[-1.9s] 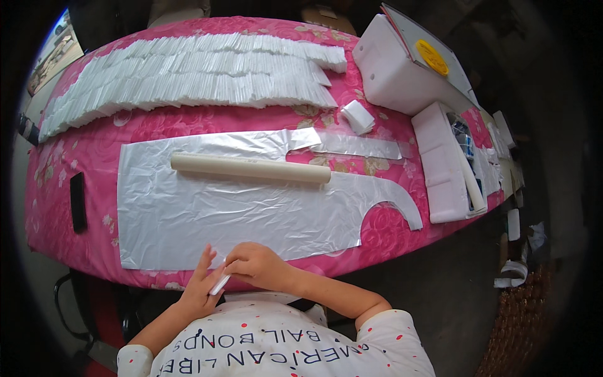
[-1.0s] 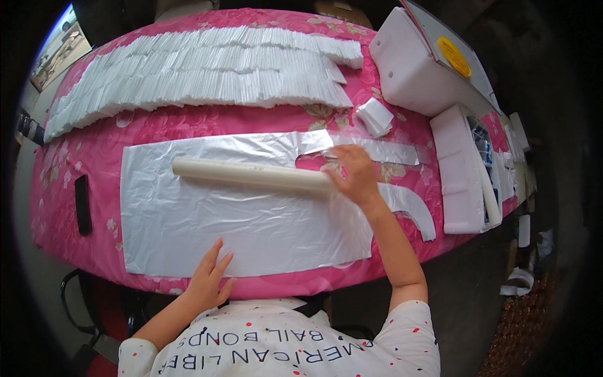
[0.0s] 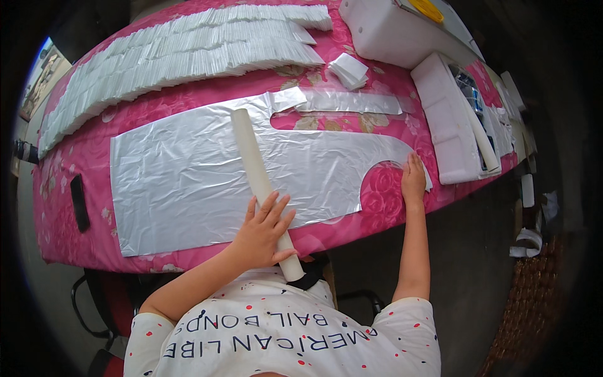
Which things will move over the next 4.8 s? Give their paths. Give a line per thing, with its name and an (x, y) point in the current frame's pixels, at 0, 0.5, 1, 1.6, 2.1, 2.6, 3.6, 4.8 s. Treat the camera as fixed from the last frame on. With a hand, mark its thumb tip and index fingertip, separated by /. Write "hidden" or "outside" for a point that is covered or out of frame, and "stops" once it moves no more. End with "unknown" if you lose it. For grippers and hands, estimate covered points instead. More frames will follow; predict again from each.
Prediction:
cream plastic pipe: (267, 195) (275, 195) (273, 191) (275, 193) (271, 193) (271, 191) (271, 191) (152, 207)
thin translucent white plastic apron: (236, 177) (234, 178) (215, 180) (198, 178) (204, 174) (213, 175) (193, 177) (152, 201)
left hand: (295, 251)/(291, 212) (299, 243)/(299, 204) (176, 198)/(181, 198) (233, 195)/(236, 170) (259, 197)/(256, 166) (259, 199)/(255, 167) (260, 193)/(254, 162) (113, 240)/(123, 227)
right hand: (403, 164)/(407, 153) (354, 178)/(358, 174) (271, 250)/(273, 231) (278, 259)/(302, 251) (262, 176)/(284, 186) (330, 81)/(319, 76) (138, 220)/(135, 193) (159, 228)/(146, 213)

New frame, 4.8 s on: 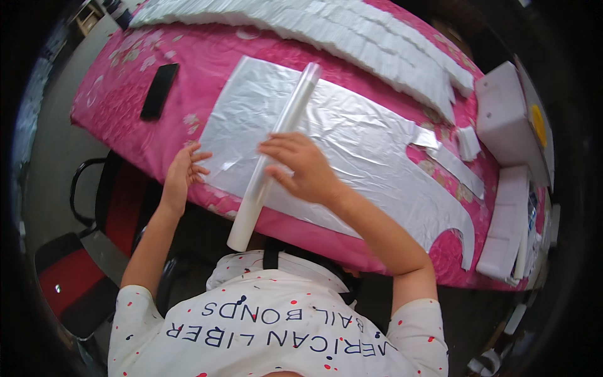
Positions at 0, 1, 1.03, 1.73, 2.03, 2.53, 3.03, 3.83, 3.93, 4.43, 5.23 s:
cream plastic pipe: (274, 151) (271, 124) (276, 124) (285, 194) (282, 195) (279, 201) (278, 201) (274, 248) (292, 247) (305, 182) (321, 173)
thin translucent white plastic apron: (269, 143) (280, 105) (286, 104) (305, 175) (306, 175) (309, 177) (308, 176) (376, 181) (370, 181) (355, 177) (350, 177)
left hand: (187, 150)/(202, 144) (223, 200)/(263, 198) (233, 199)/(265, 196) (244, 236)/(256, 243) (240, 234)/(255, 245) (240, 234)/(257, 249) (236, 235)/(254, 250) (223, 266)/(234, 256) (235, 256)/(247, 239) (268, 173)/(286, 154) (299, 248)/(322, 236)
right hand: (266, 174)/(259, 151) (264, 96)/(272, 88) (269, 98)/(279, 90) (379, 123)/(372, 121) (348, 139)/(345, 138) (352, 139)/(349, 147) (345, 138)/(345, 147) (415, 135)/(414, 139) (408, 131)/(407, 136) (389, 127)/(389, 130) (383, 124)/(382, 128)

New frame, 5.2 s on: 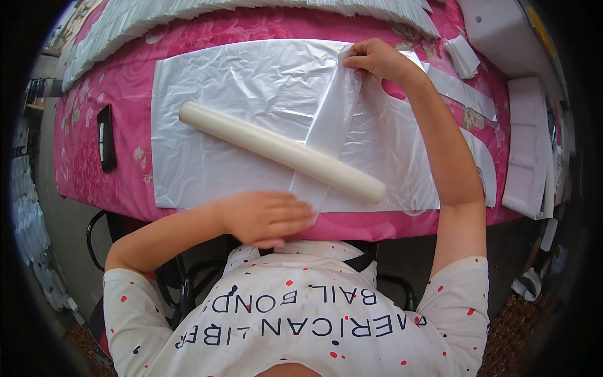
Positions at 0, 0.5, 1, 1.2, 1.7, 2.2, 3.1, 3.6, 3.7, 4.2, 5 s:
cream plastic pipe: (283, 151) (283, 151) (371, 94) (408, 100) (313, 121) (318, 72) stops
thin translucent white plastic apron: (326, 136) (329, 134) (325, 136) (325, 136) (316, 152) (314, 160) (317, 128) (321, 125) (320, 125) (323, 153) (318, 144)
left hand: (285, 244)/(307, 222) (304, 245)/(333, 206) (303, 247)/(335, 213) (301, 241)/(329, 202) (306, 231)/(330, 217) (293, 238)/(312, 229) (304, 174)/(298, 133) (310, 174)/(315, 139) (308, 167)/(315, 136) (296, 189)/(316, 171) (305, 156)/(284, 113)
right hand: (344, 62)/(345, 66) (359, 50)/(367, 34) (404, 146)/(412, 118) (429, 155)/(440, 129) (358, 129)/(345, 107) (338, 193)/(316, 184) (330, 148)/(331, 154) (336, 147)/(338, 123) (338, 152)/(328, 131) (341, 171)/(326, 163) (333, 149)/(339, 161)

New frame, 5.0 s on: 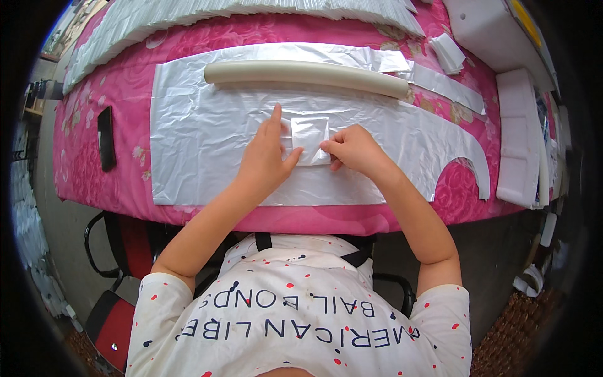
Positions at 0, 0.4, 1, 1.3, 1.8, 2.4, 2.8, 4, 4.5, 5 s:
thin translucent white plastic apron: (310, 141) (320, 142) (317, 152) (316, 155) (317, 156) (319, 151) (317, 151) (319, 168) (319, 158) (327, 160)
left hand: (298, 152)/(278, 112) (273, 145)/(258, 97) (328, 149)/(349, 115) (333, 143)/(346, 104) (324, 150)/(346, 113) (290, 177)/(307, 157) (291, 202)/(299, 194) (290, 199)/(308, 182) (305, 166)/(298, 125) (338, 194)/(323, 135)
right hand: (324, 145)/(331, 157) (337, 159)/(333, 151) (298, 208)/(291, 172) (291, 221)/(287, 179) (290, 225)/(286, 182) (308, 220)/(303, 192) (331, 190)/(318, 169) (333, 194)/(331, 187) (329, 162)/(334, 176) (331, 163)/(336, 177)

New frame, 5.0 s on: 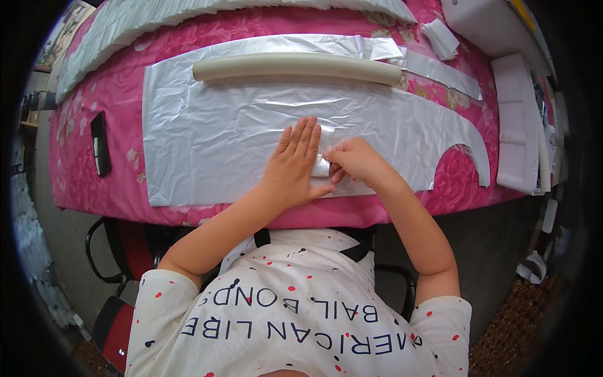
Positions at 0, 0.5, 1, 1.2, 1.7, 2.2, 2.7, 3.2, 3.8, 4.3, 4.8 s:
thin translucent white plastic apron: (320, 152) (305, 148) (289, 160) (300, 158) (333, 153) (427, 39) hidden hidden hidden hidden hidden
small stack of folded white aprons: (440, 41) (440, 41) (440, 41) (440, 41) (440, 41) (440, 41) (423, 41) (404, 87) (362, 162) (322, 147) (323, 145)
left hand: (334, 187)/(315, 127) (303, 184)/(278, 131) (248, 237)/(254, 229) (241, 230)/(249, 232) (284, 201)/(288, 177) (414, 55)/(405, 55) (417, 37)/(414, 42) (396, 106)/(385, 69) (328, 173)/(326, 83) (309, 167)/(314, 116) (311, 170)/(302, 108)
right hand: (325, 155)/(330, 169) (304, 165)/(314, 129) (257, 175)/(272, 131) (230, 225)/(228, 185) (342, 156)/(342, 150) (435, 33)/(438, 30) (423, 42)/(421, 37) (386, 115)/(402, 69) (369, 175)/(345, 160) (344, 137)/(333, 123) (334, 166)/(334, 133)

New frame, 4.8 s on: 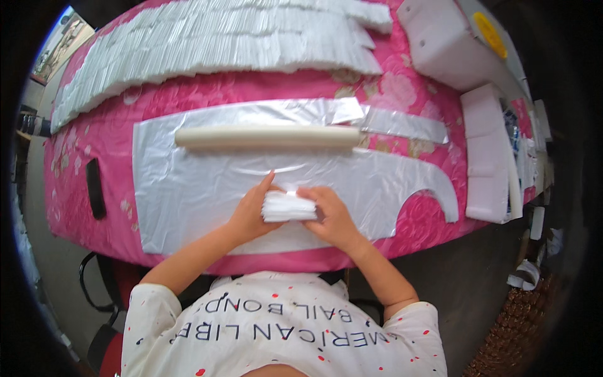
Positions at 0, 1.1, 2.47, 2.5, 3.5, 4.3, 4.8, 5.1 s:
small stack of folded white aprons: (288, 207) (402, 14) (390, 19) (387, 19) (399, 21) (390, 19) stops
left hand: (283, 223)/(272, 171) (280, 225)/(269, 183) (279, 223)/(273, 186) (279, 223)/(274, 186) (279, 220)/(278, 187) stops
right hand: (301, 222)/(300, 193) (406, 21)/(411, 30) (385, 22)/(394, 24) (385, 21)/(392, 24) (395, 36)/(410, 33) (398, 24)/(402, 25) (384, 20)/(390, 19) (392, 16)/(402, 17)

